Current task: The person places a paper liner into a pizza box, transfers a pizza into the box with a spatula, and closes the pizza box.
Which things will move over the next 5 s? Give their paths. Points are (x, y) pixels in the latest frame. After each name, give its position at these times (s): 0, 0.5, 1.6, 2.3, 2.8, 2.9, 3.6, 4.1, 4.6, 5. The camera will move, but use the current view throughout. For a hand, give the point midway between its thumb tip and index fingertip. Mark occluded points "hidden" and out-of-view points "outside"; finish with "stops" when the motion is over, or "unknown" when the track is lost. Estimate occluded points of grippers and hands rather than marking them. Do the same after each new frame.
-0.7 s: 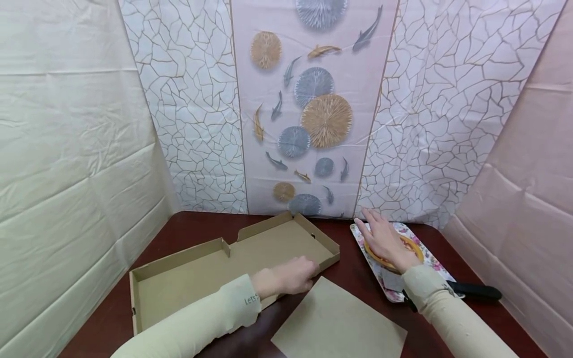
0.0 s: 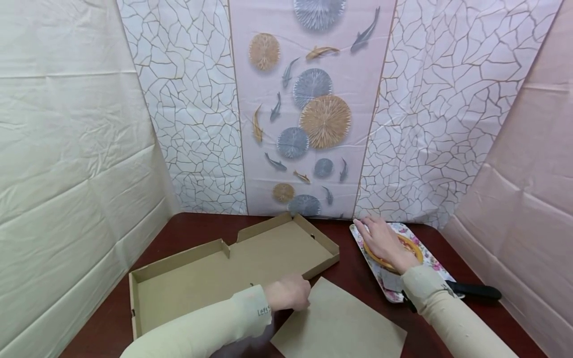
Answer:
brown paper liner sheet: (338, 326) (339, 326) (338, 322) (368, 345) (357, 326) (356, 325) (346, 342) (342, 330) (329, 307) (317, 295)
left hand: (307, 301) (311, 311) (309, 307) (331, 318) (322, 311) (321, 310) (322, 306) (320, 293) (303, 269) (292, 258)
right hand: (362, 221) (363, 226) (367, 228) (370, 230) (367, 228) (367, 229) (369, 231) stops

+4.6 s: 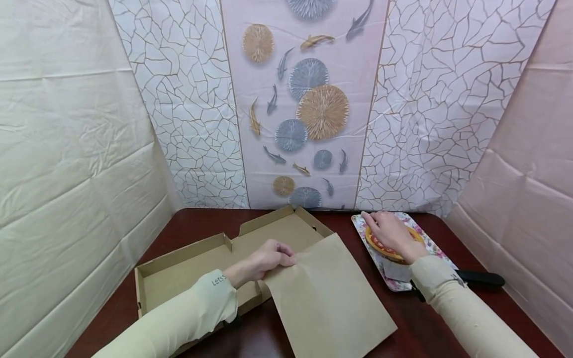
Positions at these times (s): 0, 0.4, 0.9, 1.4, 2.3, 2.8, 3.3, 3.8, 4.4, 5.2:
brown paper liner sheet: (328, 297) (315, 286) (293, 276) (273, 267) (238, 261) (228, 261) (215, 261) (205, 263) (196, 274) (196, 286)
left hand: (302, 261) (291, 250) (272, 239) (253, 233) (224, 230) (216, 229) (203, 230) (193, 231) (190, 237) (186, 247)

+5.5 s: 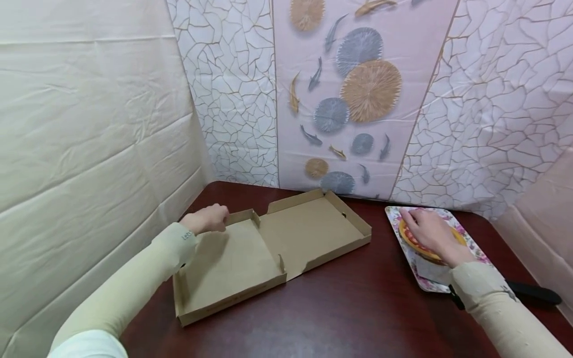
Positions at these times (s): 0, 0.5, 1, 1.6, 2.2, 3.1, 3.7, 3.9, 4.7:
brown paper liner sheet: (228, 262) (228, 262) (227, 263) (228, 264) (230, 266) (235, 271) stops
left hand: (230, 227) (237, 249) (233, 252) (235, 253) (239, 254) (260, 247) (293, 255) (296, 258) (297, 259)
right hand: (410, 219) (409, 220) (408, 220) (407, 219) (410, 219) (432, 220) (459, 232) (475, 245) (512, 278)

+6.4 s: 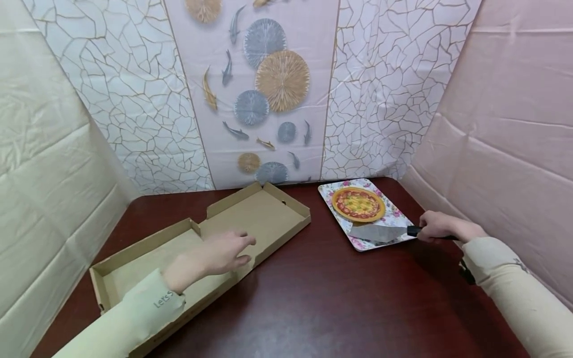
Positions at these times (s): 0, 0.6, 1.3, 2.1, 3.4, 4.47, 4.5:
metal spatula with black handle: (401, 232) (411, 234) (408, 231) (393, 218) (388, 214) (381, 212) (381, 212)
left hand: (258, 251) (287, 257) (305, 254) (315, 233) (337, 229) (339, 224) (340, 224)
right hand: (429, 237) (439, 239) (435, 239) (416, 230) (410, 225) (401, 224) (401, 224)

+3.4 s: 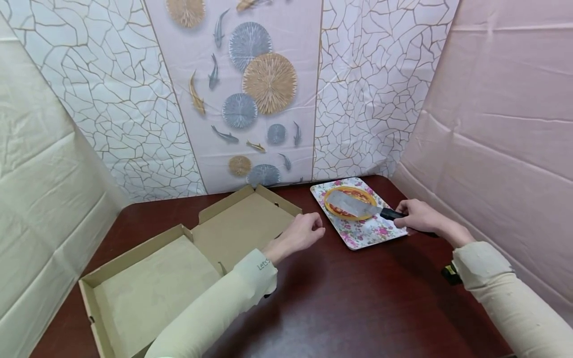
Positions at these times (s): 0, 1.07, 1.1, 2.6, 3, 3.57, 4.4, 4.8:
metal spatula with black handle: (377, 211) (370, 209) (370, 209) (363, 210) (362, 210) (360, 209) (356, 210) (356, 212)
left hand: (328, 228) (331, 223) (331, 223) (343, 217) (347, 219) (355, 211) stops
right hand: (400, 222) (391, 220) (391, 220) (383, 222) (381, 222) (379, 221) (375, 221) (370, 219)

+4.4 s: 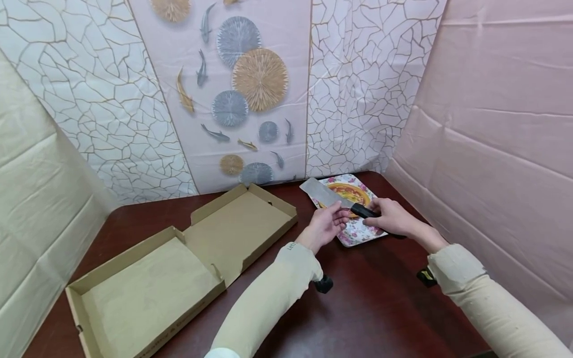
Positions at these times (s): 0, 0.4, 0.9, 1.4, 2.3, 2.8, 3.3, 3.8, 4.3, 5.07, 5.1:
metal spatula with black handle: (350, 207) (350, 210) (355, 210) (374, 207) (384, 206) (388, 206) (391, 207) (397, 215) (399, 219) (404, 228) (404, 228)
left hand: (347, 203) (348, 205) (355, 210) (321, 196) (312, 209) (335, 225) (334, 225) (338, 232) stops
right hand: (369, 218) (363, 217) (368, 227) (383, 223) (394, 221) (399, 220) (402, 223) (409, 231) (412, 233) (420, 243) (421, 244)

